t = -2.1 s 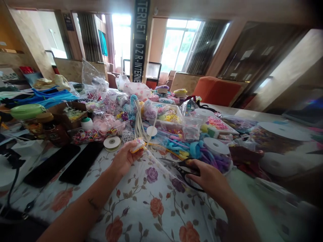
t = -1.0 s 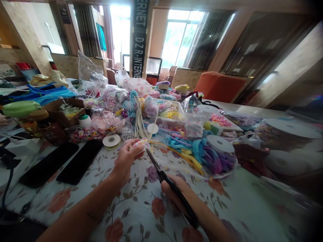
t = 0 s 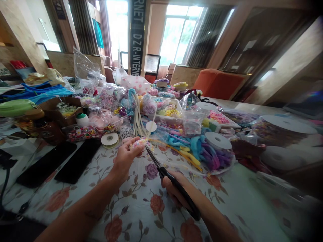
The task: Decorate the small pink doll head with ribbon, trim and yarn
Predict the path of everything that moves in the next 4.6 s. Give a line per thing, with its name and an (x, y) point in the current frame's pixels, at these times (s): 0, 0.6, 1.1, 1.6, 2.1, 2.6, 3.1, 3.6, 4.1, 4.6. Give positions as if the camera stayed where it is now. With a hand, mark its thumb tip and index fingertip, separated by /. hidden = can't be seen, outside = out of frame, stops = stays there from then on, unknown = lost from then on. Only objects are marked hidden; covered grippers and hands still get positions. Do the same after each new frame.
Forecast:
small round pink and white craft piece: (140, 143) (139, 143) (141, 143) (141, 144) (141, 146) (138, 148) (152, 168) (154, 172) (148, 157) (142, 151)
black-handled scissors: (166, 176) (165, 175) (167, 175) (169, 175) (169, 174) (167, 177) (177, 169) (180, 163) (178, 163) (166, 177)
sheer sequined ribbon trim: hidden hidden hidden hidden hidden hidden (164, 175) (168, 180) (163, 160) (164, 157)
right hand: (162, 178)/(170, 188) (162, 177)/(170, 187) (166, 173)/(168, 189) (169, 173)/(169, 187) (169, 173)/(169, 185) (161, 180)/(172, 188) (159, 169)/(167, 166) (165, 168)/(173, 170) (172, 163)/(175, 176) (165, 178)/(175, 199)

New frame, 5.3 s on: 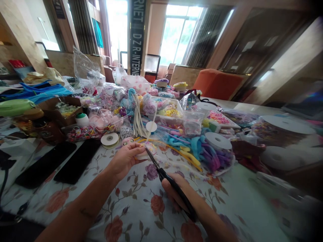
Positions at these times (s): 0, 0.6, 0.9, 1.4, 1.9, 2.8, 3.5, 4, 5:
right hand: (156, 179)/(169, 190) (156, 179)/(167, 190) (154, 180)/(167, 191) (156, 184)/(165, 199) (153, 182)/(166, 193) (154, 180)/(167, 194) (159, 180)/(165, 194) (156, 180)/(165, 196) (158, 180)/(167, 196)

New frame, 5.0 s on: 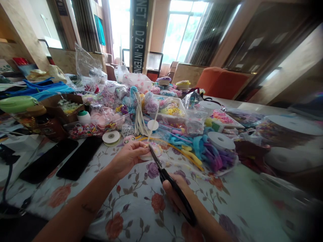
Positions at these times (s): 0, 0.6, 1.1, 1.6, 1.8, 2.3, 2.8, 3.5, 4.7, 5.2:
small round pink and white craft piece: (145, 153) (145, 153) (147, 153) (139, 140) (141, 141) (150, 144) (163, 164) (164, 161) (160, 153) (160, 154)
black-handled scissors: (166, 178) (166, 179) (171, 177) (175, 177) (163, 191) (159, 183) (162, 186) stops
white hot glue gun: (288, 194) (288, 194) (288, 194) (288, 194) (288, 194) (288, 194) (288, 194) (288, 194) (288, 194) (292, 201)
sheer sequined ribbon trim: (166, 158) (167, 158) (169, 159) (155, 162) stops
left hand: (151, 147)/(147, 149) (152, 148)/(147, 150) (152, 148)/(147, 150) (138, 135)/(135, 135) (139, 136)/(136, 135) (146, 148)/(147, 138) (166, 173)/(167, 158) (165, 169)/(167, 155) (156, 157)/(150, 155) (155, 158)/(149, 157)

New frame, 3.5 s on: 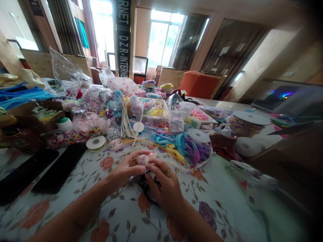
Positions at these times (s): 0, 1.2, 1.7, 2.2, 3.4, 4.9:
small round pink and white craft piece: (146, 160) (142, 153) stops
white hot glue gun: (251, 177) (251, 177) (252, 181) (253, 184) (173, 193) (174, 193)
left hand: (146, 167)/(150, 153) (139, 156)/(133, 156) (138, 158)/(133, 158) (139, 159)/(134, 159) (141, 163)/(136, 163) (140, 162)/(134, 162)
right hand: (150, 173)/(144, 165) (157, 171)/(152, 162) unknown

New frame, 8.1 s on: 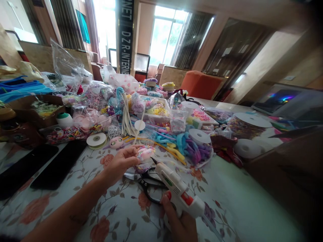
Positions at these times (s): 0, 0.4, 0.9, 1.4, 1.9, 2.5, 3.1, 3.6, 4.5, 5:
white hot glue gun: hidden (182, 190) (179, 190) (181, 190) (181, 190) (180, 190) (267, 188) (248, 176) (252, 176) (252, 176)

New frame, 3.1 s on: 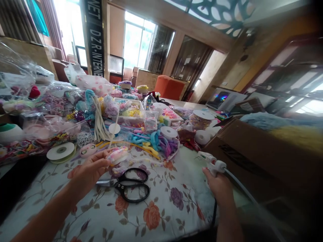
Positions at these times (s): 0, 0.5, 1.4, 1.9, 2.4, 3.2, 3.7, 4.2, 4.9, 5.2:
small round pink and white craft piece: (117, 156) (117, 156) (119, 157) (122, 158) (122, 158) (122, 159) (122, 161) stops
white hot glue gun: (213, 163) (203, 157) (199, 157) stops
left hand: (112, 159)/(107, 161) (113, 160)/(108, 161) (115, 161)/(110, 161) (115, 158)/(113, 161) (120, 163)/(113, 165) (122, 164)/(114, 167) (122, 165)/(112, 167) (123, 166)/(113, 163) (122, 162)/(111, 161) (118, 162)/(112, 158)
right hand: (203, 168)/(205, 175) (197, 162)/(197, 165) (124, 165)/(129, 160) (122, 169)/(118, 167) (129, 163)/(129, 167) (130, 163)/(129, 165) (130, 164)/(129, 166) (130, 165)/(129, 167) (132, 164)/(133, 160) (125, 166)/(129, 152)

